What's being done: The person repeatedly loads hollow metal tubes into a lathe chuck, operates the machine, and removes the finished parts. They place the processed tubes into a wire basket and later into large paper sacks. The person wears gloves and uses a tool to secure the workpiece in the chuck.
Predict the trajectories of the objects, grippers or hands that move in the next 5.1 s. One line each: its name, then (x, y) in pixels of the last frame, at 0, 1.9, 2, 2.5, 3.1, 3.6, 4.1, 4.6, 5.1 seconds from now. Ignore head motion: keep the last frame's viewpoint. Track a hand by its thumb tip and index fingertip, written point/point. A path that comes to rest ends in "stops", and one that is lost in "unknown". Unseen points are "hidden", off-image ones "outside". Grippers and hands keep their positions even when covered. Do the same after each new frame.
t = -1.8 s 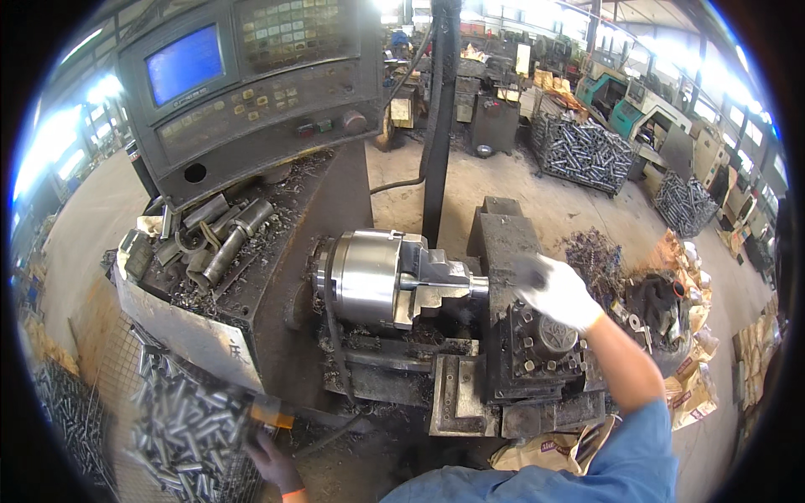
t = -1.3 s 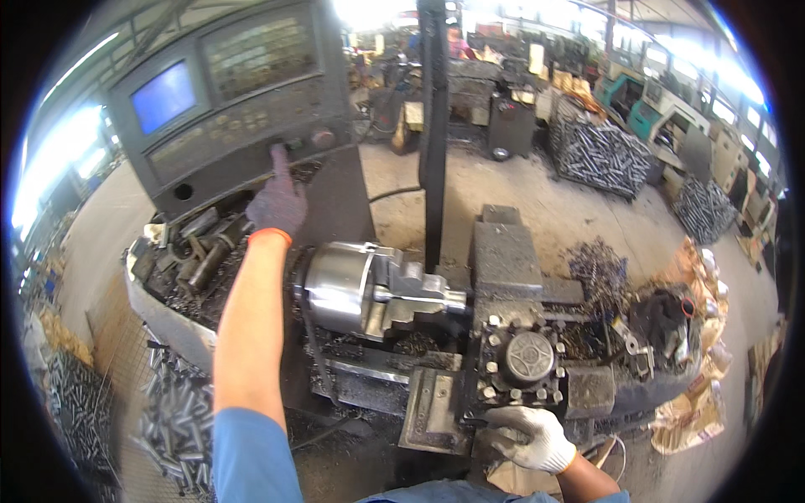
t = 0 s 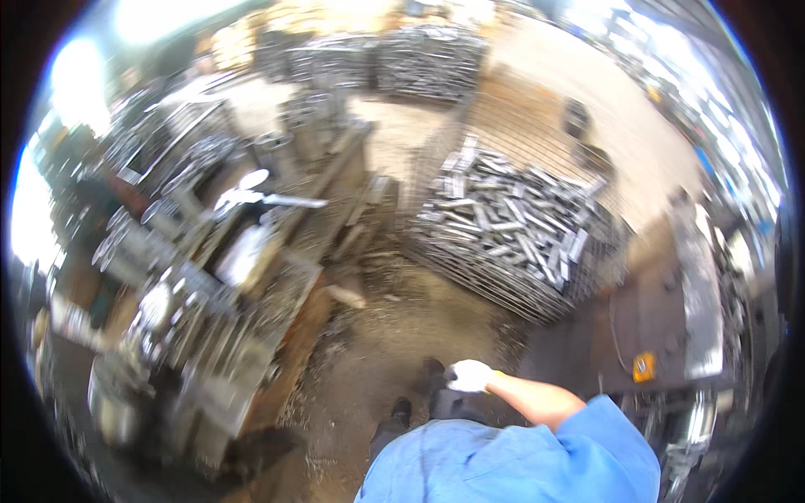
hollow steel tube: hidden (479, 239) (476, 240) (342, 404) (198, 397) (189, 393) stops
hollow steel tube: hidden (525, 225) (521, 220) (380, 262) (232, 352) stops
steel plug gauge: hidden hidden hidden hidden (253, 190) (253, 190) (285, 209) (162, 281) (156, 314)
tangle of metal shavings: hidden hidden hidden hidden (162, 357) (159, 345) (88, 273) hidden hidden
left hand: outside (463, 238)/(477, 251) (461, 241)/(474, 254) (348, 396)/(342, 397) (234, 392)/(206, 384) (161, 332)/(163, 332) (99, 282)/(82, 280) (158, 347)/(141, 336) (157, 349)/(143, 342)
right hand: (449, 386)/(450, 377) (521, 229)/(514, 230) (516, 225)/(507, 227) (383, 286)/(368, 270) (243, 377)/(230, 358) (254, 299)/(241, 283) (280, 203)/(280, 194) (187, 268)/(190, 260) (178, 308)/(179, 302)

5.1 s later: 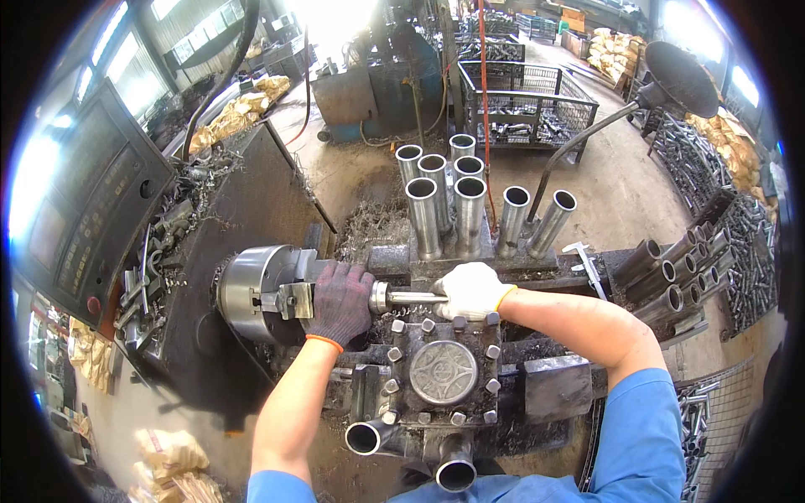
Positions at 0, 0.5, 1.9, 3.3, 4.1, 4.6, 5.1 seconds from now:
hollow steel tube: (375, 297) (375, 297) (375, 297) (375, 297) (374, 295) (391, 288) (375, 312)
steel plug gauge: (415, 298) (413, 297) (521, 292) (625, 316) stops
left hand: (372, 301)/(365, 281) (374, 301)/(367, 278) (370, 301)/(366, 281) (339, 315)/(334, 268) (294, 310)/(270, 257) (295, 294)/(279, 244) (292, 323)/(261, 274)
right hand: (441, 311)/(446, 298) (438, 308)/(439, 291) (551, 306)/(549, 289) (419, 278)/(396, 258) (393, 312)/(401, 298) (419, 310)/(421, 283) (423, 357)/(432, 296)

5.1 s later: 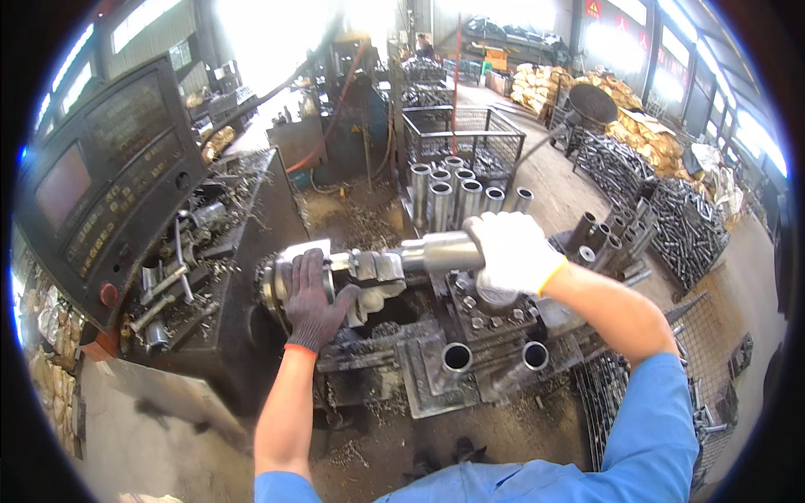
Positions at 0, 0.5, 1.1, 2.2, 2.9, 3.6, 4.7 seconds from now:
hollow steel tube: (521, 370) (521, 370) (503, 381) (377, 386) (407, 274) (388, 274) (406, 273)
hollow steel tube: (447, 253) (423, 410) (541, 390) (516, 371) stops
left hand: (355, 296)/(323, 256) (405, 397)/(405, 389) (503, 404)/(476, 378) (334, 393)/(356, 368) (341, 456)/(340, 448) (300, 440)/(307, 440) (208, 406)/(178, 393)
right hand: (480, 282)/(476, 241) (447, 444)/(455, 438) (534, 410)/(520, 377) (394, 431)/(403, 392) (438, 289)/(431, 268) (415, 295)/(407, 276) (568, 303)/(569, 289)

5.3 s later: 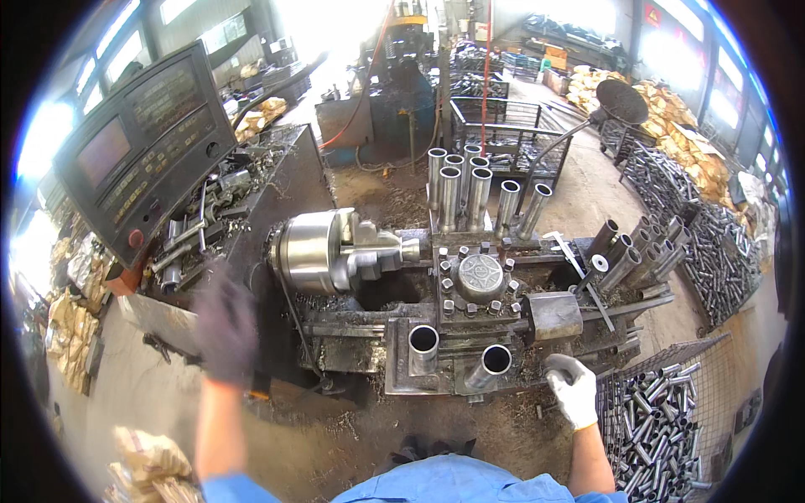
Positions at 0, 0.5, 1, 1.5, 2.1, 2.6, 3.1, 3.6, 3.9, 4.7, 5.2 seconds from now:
hollow steel tube: (488, 368) (460, 391) outside hidden hidden hidden hidden hidden hidden hidden hidden
left hand: (241, 298)/(225, 271) outside/(381, 498) outside unknown
right hand: (548, 373)/(551, 359) (455, 395)/(456, 388) outside unknown

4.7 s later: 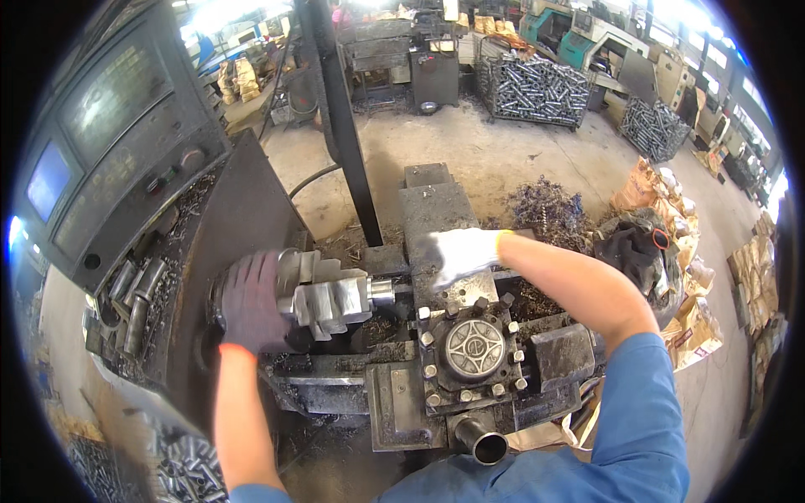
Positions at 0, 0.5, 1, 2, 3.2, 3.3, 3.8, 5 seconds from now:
hollow steel tube: (481, 440) (481, 440) (481, 440) (481, 440) (318, 399) (301, 360) (373, 289) (357, 311)
hollow steel tube: (377, 293) (371, 295) (396, 344) (580, 432) hidden hidden hidden hidden
left hand: (291, 306)/(271, 251) (288, 297)/(258, 257) (334, 358)/(302, 300) (333, 417)/(357, 413) (295, 377)/(324, 354) (312, 368)/(300, 327) (281, 444)/(290, 434) (175, 273)/(138, 234)
right hand: (434, 292)/(422, 242) (397, 311)/(400, 294) (441, 381)/(465, 321) (562, 451)/(561, 455) (342, 425)/(361, 385) (331, 388)/(346, 332) (410, 308)/(401, 274) (599, 379)/(603, 358)

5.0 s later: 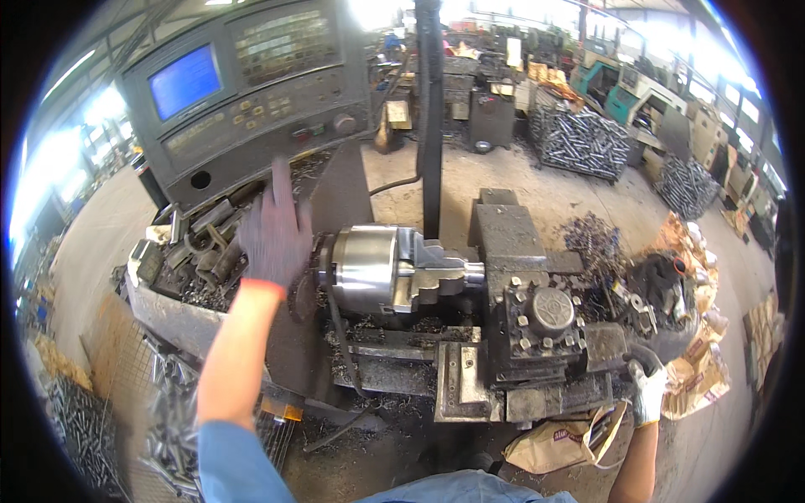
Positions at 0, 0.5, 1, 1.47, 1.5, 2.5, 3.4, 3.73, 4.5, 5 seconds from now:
metal hoop sack holder: (609, 434) (609, 434) (597, 432) (624, 427) (633, 426) outside outside stops
brown paper sack of tubes: (560, 444) (560, 444) (582, 433) (584, 432) (583, 432) (579, 430) (579, 436) (574, 440) (570, 450) (590, 456)
left hand: (299, 213)/(275, 167) (432, 332)/(434, 299) (565, 453)/(547, 461) (558, 441)/(548, 446) (556, 442)/(545, 447) (551, 430)/(546, 423) (574, 430)/(573, 418) (567, 418)/(562, 423) (549, 426)/(547, 433) (599, 442)/(591, 445)
right hand: (632, 362)/(634, 347) (606, 478)/(610, 477) (589, 469)/(582, 467) (620, 461)/(614, 461) (632, 462)/(626, 461) outside (614, 402)/(612, 403) (611, 401)/(604, 402) (609, 414)/(602, 418) (617, 459)/(608, 470)

